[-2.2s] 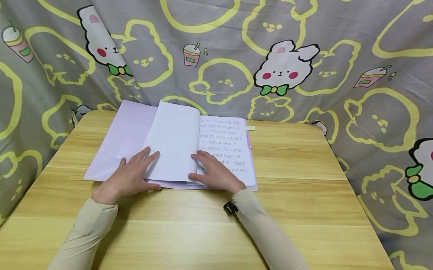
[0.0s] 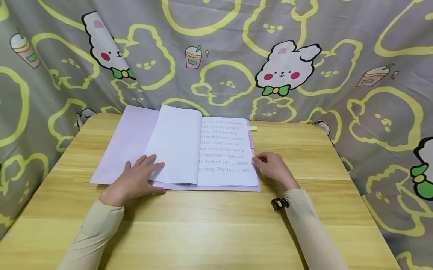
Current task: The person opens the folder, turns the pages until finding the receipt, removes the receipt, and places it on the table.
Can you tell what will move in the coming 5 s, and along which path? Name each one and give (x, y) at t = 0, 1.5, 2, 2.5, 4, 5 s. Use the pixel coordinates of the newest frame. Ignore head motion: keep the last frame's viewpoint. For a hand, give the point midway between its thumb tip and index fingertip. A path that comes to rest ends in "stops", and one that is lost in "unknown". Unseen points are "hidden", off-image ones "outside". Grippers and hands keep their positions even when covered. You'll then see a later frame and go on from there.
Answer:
right hand: (255, 159) (252, 161) (252, 160) (254, 163) (250, 150) (241, 140)

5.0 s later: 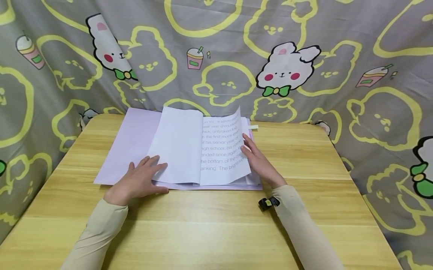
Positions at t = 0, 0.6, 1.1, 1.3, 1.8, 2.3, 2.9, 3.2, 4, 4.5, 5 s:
sheet with large English text: (225, 148) (222, 148) (218, 146) (215, 144) (204, 143) (196, 143) (204, 142) (191, 143) (187, 140) (178, 146) (176, 146)
right hand: (242, 140) (227, 141) (217, 143) (214, 144) (204, 150) (200, 154) (210, 127) (201, 134) (203, 125) (193, 138) (188, 158)

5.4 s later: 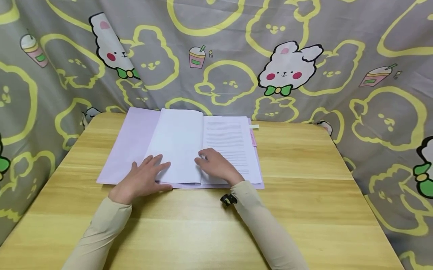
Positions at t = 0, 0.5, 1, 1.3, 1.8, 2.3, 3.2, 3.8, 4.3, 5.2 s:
right hand: (197, 156) (238, 143) (252, 145) (252, 145) (252, 147) (253, 142) (251, 136) (242, 134) (237, 134) (225, 137)

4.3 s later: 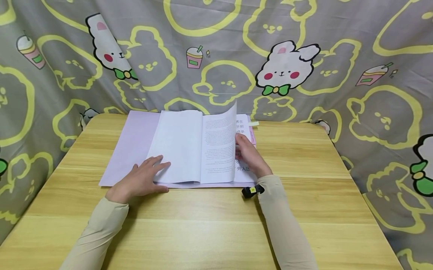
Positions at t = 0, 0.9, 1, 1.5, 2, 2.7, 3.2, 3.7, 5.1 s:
sheet with dense small print: (221, 146) (219, 142) (217, 142) (207, 143) (199, 143) (184, 146) (182, 146) (179, 145) (177, 146)
right hand: (235, 134) (223, 137) (222, 137) (215, 140) (211, 143) (205, 147) (198, 156) (196, 159) (240, 141)

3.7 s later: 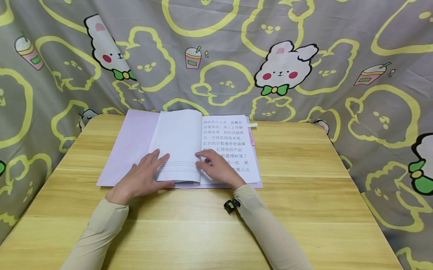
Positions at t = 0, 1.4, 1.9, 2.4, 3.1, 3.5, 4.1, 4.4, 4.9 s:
right hand: (195, 160) (239, 141) (249, 144) (248, 146) (250, 147) (250, 147) (251, 139) (246, 132) (242, 128)

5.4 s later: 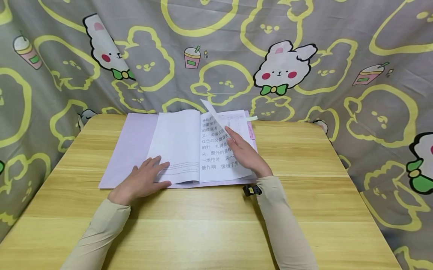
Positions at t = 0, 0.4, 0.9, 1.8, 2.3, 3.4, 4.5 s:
sheet with large Chinese text: (222, 140) (219, 139) (214, 140) (193, 146) (185, 146) (179, 146) (177, 147)
right hand: (227, 132) (223, 135) (216, 141) (202, 151) (199, 153) (194, 160) (198, 159)

